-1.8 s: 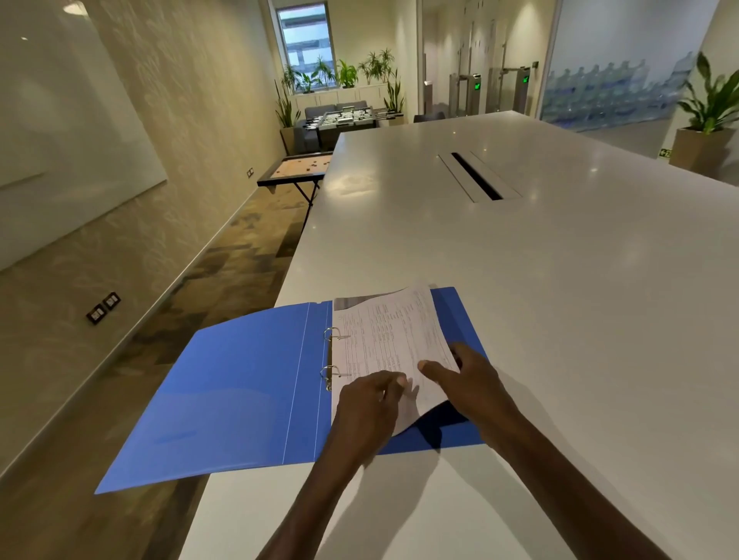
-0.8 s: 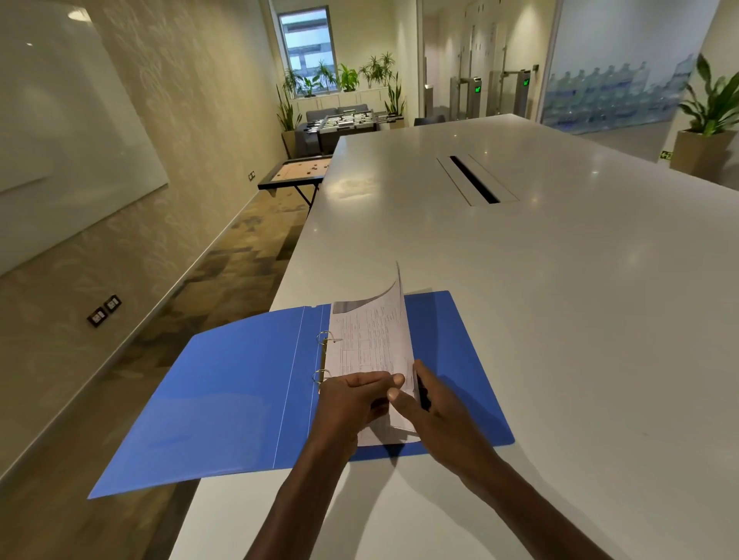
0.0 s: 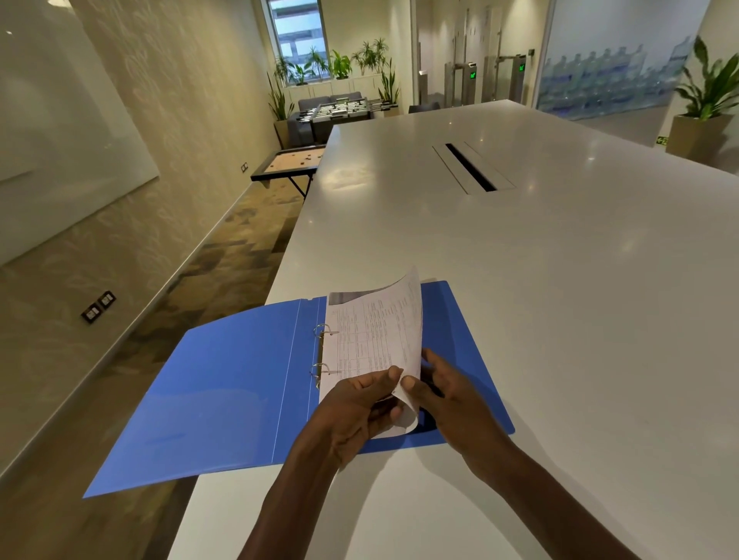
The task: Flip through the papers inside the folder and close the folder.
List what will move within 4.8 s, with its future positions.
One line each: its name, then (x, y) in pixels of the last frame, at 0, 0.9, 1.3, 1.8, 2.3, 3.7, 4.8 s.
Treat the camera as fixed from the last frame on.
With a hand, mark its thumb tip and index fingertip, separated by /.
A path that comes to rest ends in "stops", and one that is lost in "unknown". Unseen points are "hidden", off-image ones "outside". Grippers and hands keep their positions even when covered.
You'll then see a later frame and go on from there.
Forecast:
printed paper sheet: (372, 344) (362, 339) (270, 323) (265, 378) (265, 378) (265, 378) hidden
printed paper sheet: hidden (403, 347) (375, 355) (368, 359) (374, 346) (253, 364) (250, 380)
printed paper sheet: hidden hidden hidden hidden hidden (381, 361) (371, 337)
left hand: (398, 373)/(405, 373) (372, 361)/(363, 363) (222, 350)/(210, 348) (259, 357)/(237, 350) (409, 386)/(406, 376) (167, 413)/(165, 420) (402, 363)/(395, 362)
right hand: (405, 377)/(408, 349) (414, 371)/(415, 353) (411, 376)/(413, 355) (407, 380)/(414, 353) (414, 373)/(419, 350) (419, 374)/(419, 357) (389, 396)/(411, 354)

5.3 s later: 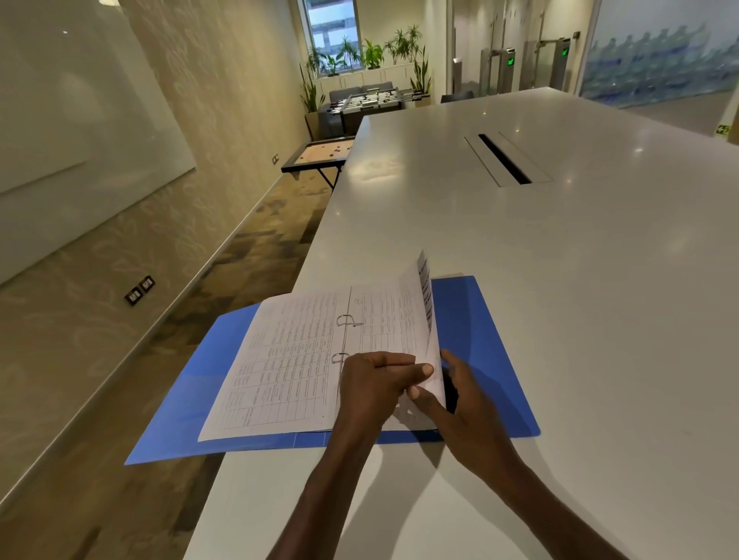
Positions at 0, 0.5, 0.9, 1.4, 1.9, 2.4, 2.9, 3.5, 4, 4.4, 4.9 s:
printed paper sheet: (393, 331) (359, 325) (284, 334) (273, 364) (273, 364) (273, 364) (273, 364) hidden hidden hidden hidden
paper sheet with bold text and QR code: hidden (417, 350) (401, 352) (394, 352) (398, 341) (397, 334) (348, 322) (284, 356) (269, 364) stops
printed paper sheet: hidden hidden hidden hidden hidden hidden (413, 353) (398, 356) (396, 355) (396, 333) (368, 336)
left hand: (428, 366)/(416, 364) (341, 322)/(338, 322) (221, 340)/(214, 338) (229, 373)/(210, 372) (418, 352)/(404, 345) (430, 372)/(412, 366) (315, 321)/(307, 315) (215, 377)/(209, 376) (346, 336)/(333, 332) (435, 361)/(421, 346) (363, 335)/(345, 333)
right hand: (413, 385)/(437, 346) (427, 374)/(438, 347) (427, 379)/(437, 350) (426, 380)/(438, 350) (414, 390)/(440, 347) (412, 394)/(440, 347) (416, 386)/(439, 346) (415, 388)/(437, 349) (412, 393)/(438, 349) (417, 391)/(441, 349) (426, 381)/(449, 343)

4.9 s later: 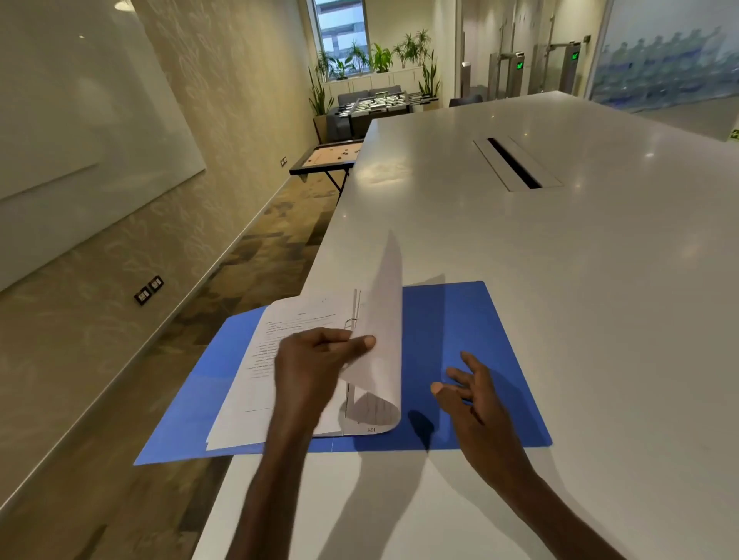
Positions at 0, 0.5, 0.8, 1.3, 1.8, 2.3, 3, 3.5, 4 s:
printed paper sheet: hidden hidden hidden hidden hidden hidden (379, 361) (400, 341) (422, 357)
printed paper sheet: (376, 341) (299, 351) (299, 367) (304, 366) (299, 367) (286, 351) (402, 329) hidden hidden
left hand: (372, 340)/(355, 338) (236, 367)/(227, 372) (241, 367)/(210, 379) (320, 378)/(233, 365) (290, 368)/(241, 396) (245, 346)/(240, 368) (421, 295)/(403, 290) (443, 334)/(436, 351) (374, 344)/(368, 357)
right hand: (436, 388)/(459, 349) (431, 390)/(455, 352) (429, 391)/(453, 354) (428, 392)/(451, 355) (427, 393)/(451, 356) (427, 394)/(448, 359) (456, 370)/(458, 355) (445, 375)/(462, 356) (465, 381)/(495, 352)

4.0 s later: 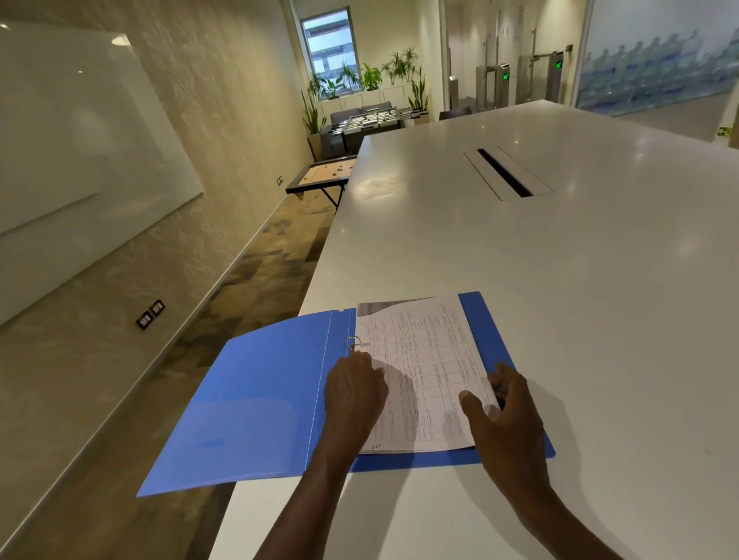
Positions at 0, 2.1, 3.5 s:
blue ring binder: (333, 393) (303, 419) (424, 375)
left hand: (374, 361)/(368, 374) (173, 368)/(189, 347) (420, 424)/(403, 392)
right hand: (465, 394)/(493, 363) (446, 410)/(480, 375) (478, 449)/(490, 445)

